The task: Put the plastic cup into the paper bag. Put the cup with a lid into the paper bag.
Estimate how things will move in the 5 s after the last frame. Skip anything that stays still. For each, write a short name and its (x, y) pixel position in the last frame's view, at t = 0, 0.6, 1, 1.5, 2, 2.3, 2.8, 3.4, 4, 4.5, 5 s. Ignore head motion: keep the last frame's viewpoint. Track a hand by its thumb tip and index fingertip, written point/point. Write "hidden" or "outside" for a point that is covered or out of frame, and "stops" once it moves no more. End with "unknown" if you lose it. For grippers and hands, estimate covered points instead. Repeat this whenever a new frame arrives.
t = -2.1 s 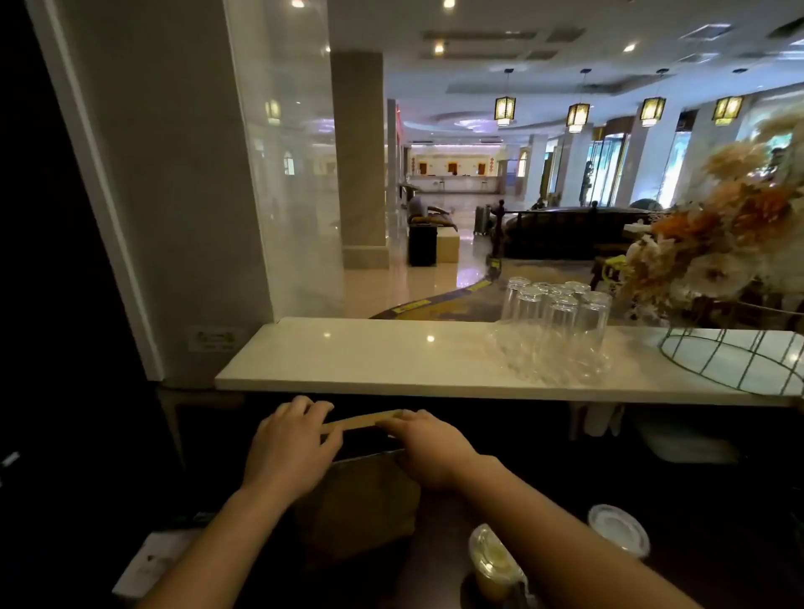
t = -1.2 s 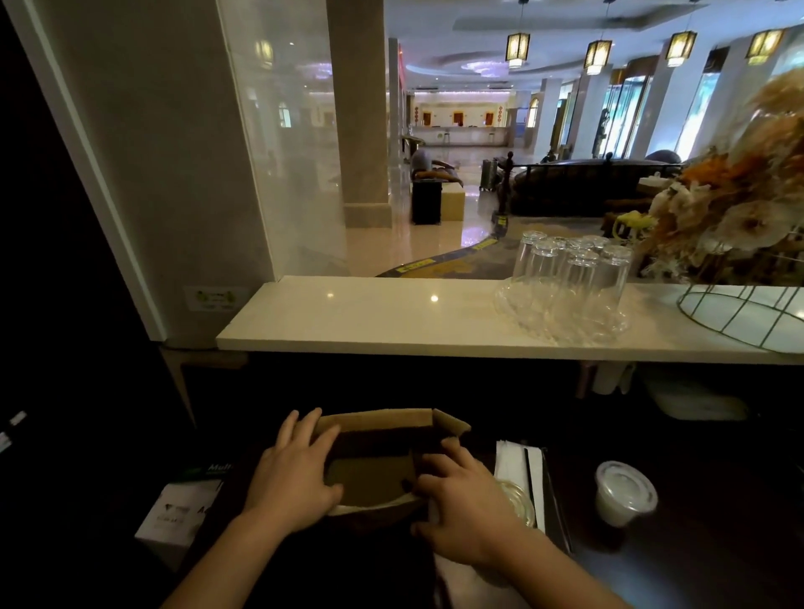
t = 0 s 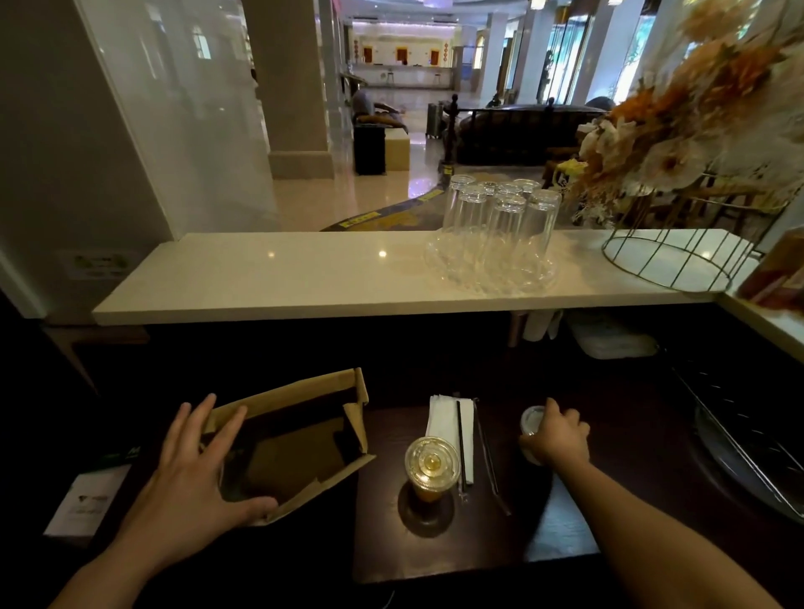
brown paper bag: (295, 447) (279, 447) (263, 434) (281, 425) (274, 434) (273, 437) (274, 440) (281, 436) (297, 422) (303, 422) (296, 425)
clear lidded plastic cup: (535, 432) (348, 393) (254, 444) (261, 446) (267, 448) stops
lidded cup of amber drink: (431, 468) (431, 468) (431, 468) (431, 468) (431, 468) (431, 468) (421, 469) (341, 387) (300, 427) (327, 433) (324, 439)
left hand: (265, 499)/(237, 405) (272, 501)/(239, 395) (263, 494)/(234, 390) (271, 488)/(241, 384) (261, 490)/(226, 391) (258, 485)/(222, 392) (263, 483)/(224, 394) (275, 481)/(232, 390) (293, 469)/(246, 384) (305, 470)/(256, 382) (294, 474)/(248, 386)
right hand: (521, 438)/(551, 400) (355, 434)/(342, 340) (258, 480)/(251, 412) (271, 466)/(249, 418) (244, 447)/(246, 430) (374, 399)/(377, 387) (407, 498)/(421, 427) (336, 425)/(335, 332) (298, 453)/(297, 394) (327, 438)/(321, 395) (316, 448)/(309, 416)

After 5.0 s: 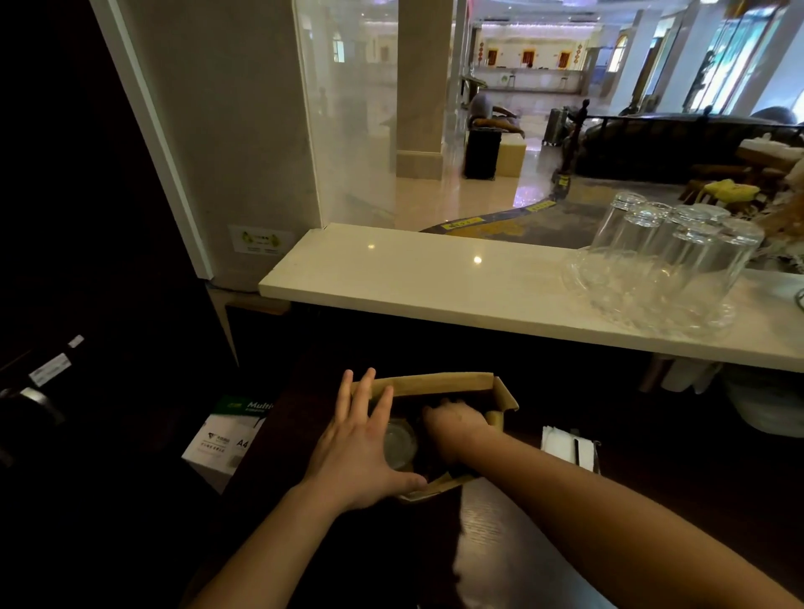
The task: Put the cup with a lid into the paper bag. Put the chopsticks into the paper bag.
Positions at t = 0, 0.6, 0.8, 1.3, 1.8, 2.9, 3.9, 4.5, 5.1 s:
pair of dark wrapped chopsticks: (585, 453) (585, 453) (590, 488) (588, 464) (613, 488) (545, 334) (407, 432) (407, 436) (400, 438)
left hand: (425, 479)/(389, 380) (425, 477)/(384, 383) (425, 480)/(382, 386) (424, 478)/(383, 384) (422, 479)/(379, 387) (414, 474)/(379, 383) (403, 466)/(367, 379) stops
right hand: (432, 453)/(426, 419) (556, 438)/(554, 438) (582, 500)/(589, 506) (585, 511)/(596, 508) (614, 528)/(625, 527) (507, 374)/(504, 361) (428, 423)/(412, 405) (428, 422)/(420, 416) (400, 440)/(396, 422)

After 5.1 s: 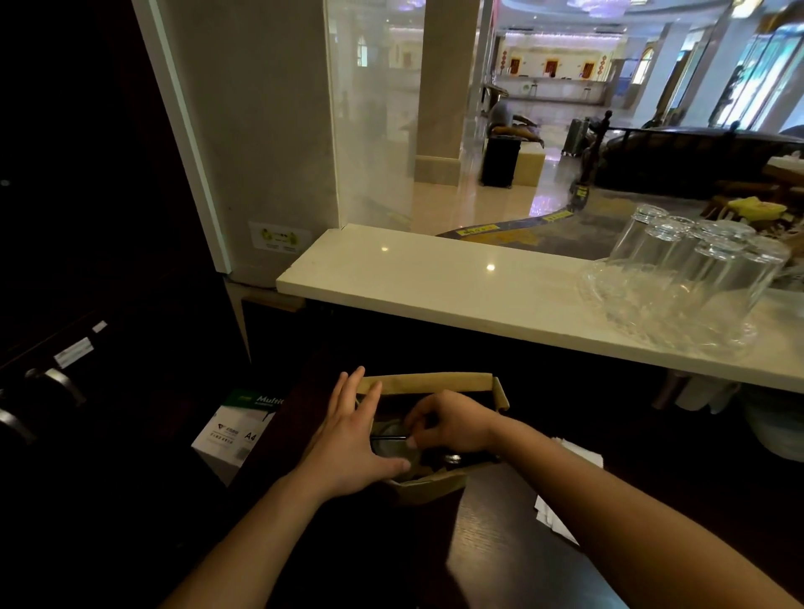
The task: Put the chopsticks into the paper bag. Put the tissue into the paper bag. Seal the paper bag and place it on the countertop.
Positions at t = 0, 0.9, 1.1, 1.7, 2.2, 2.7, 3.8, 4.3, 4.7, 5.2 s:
folded white tissue: (569, 483) (569, 491) (566, 490) (574, 428) (495, 360) (440, 432) (414, 451) (414, 452) (423, 441) (430, 435)
left hand: (411, 461)/(377, 376) (424, 462)/(380, 377) (424, 467)/(379, 379) (422, 470)/(380, 381) (422, 472)/(381, 379) (422, 473)/(381, 378) (422, 478)/(382, 381) (417, 471)/(378, 380) (414, 446)/(382, 377) (382, 465)/(362, 426)
right hand: (408, 440)/(405, 422) (574, 489)/(599, 495) (569, 495)/(589, 498) (583, 428)/(585, 431) (521, 346)/(505, 332) (440, 403)/(424, 388) (424, 426)/(414, 418) (419, 434)/(408, 418) (460, 418)/(443, 402) (481, 479)/(486, 427)

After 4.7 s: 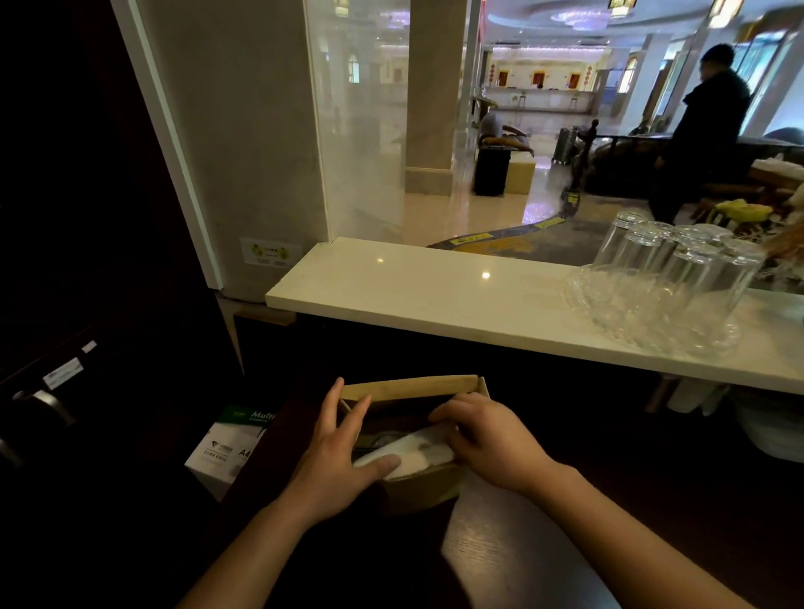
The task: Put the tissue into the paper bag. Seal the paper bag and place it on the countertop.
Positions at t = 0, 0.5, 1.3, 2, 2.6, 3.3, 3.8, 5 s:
left hand: (400, 457)/(369, 389) (371, 478)/(350, 439) (359, 429)/(321, 393) (362, 417)/(328, 375) (367, 413)/(359, 396) (358, 415)/(355, 399) (359, 411)/(357, 394) (361, 399)/(354, 387)
right hand: (446, 428)/(429, 412) (470, 488)/(475, 436) (472, 436)/(468, 439) (465, 420)/(475, 381) (476, 408)/(479, 368) (410, 386)/(398, 363) (391, 372)/(393, 367) (458, 386)/(455, 384)

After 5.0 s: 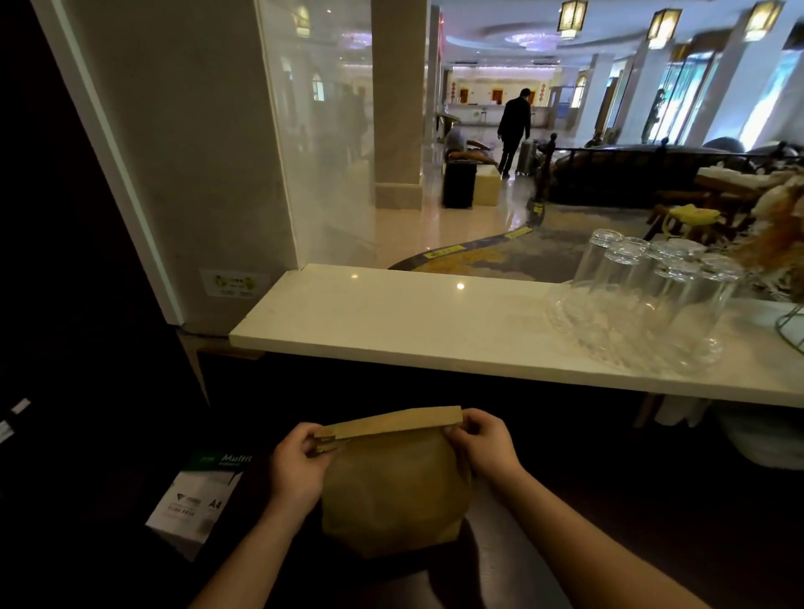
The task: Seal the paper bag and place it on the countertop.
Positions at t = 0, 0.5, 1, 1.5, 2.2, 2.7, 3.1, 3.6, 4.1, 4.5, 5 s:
brown paper bag: (394, 482) (401, 483) (404, 487) (411, 488) (403, 492) (404, 492) (403, 494) (409, 495) (404, 490) (409, 502) (404, 487)
left hand: (341, 449)/(333, 436) (383, 421)/(376, 401) (378, 427)/(374, 432) (431, 414)/(428, 416) (390, 423)/(391, 422) (381, 430)/(380, 427) (371, 435)/(375, 437) (436, 428)/(430, 426) (350, 450)/(359, 445) (394, 436)/(397, 431) (340, 443)/(349, 442)
right hand: (446, 425)/(443, 423) (453, 425)/(445, 426) (452, 417)/(448, 414) (441, 419)/(438, 417) (397, 429)/(401, 425) (386, 431)/(391, 432) (405, 434)/(408, 432) (446, 435)/(443, 433) (451, 434)/(449, 431) (402, 434)/(407, 434) (449, 443)/(440, 425)

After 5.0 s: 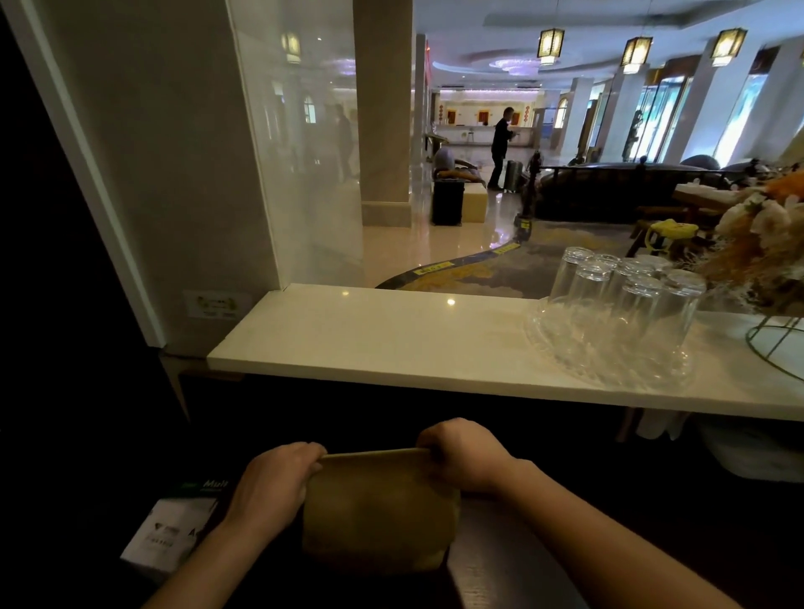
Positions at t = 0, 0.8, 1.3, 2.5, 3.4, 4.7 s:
brown paper bag: (379, 510) (375, 520) (401, 499) (449, 339) (430, 284) (422, 290)
left hand: (316, 466)/(325, 465) (286, 440)/(297, 430) (335, 398)/(324, 364) (371, 375)/(356, 343) (362, 363)/(357, 343) (363, 363)/(359, 344)
right hand: (425, 462)/(417, 445) (392, 463)/(391, 471) (420, 435)/(418, 437) (480, 272)/(479, 276) (456, 228)/(453, 227) (439, 248)/(440, 217)

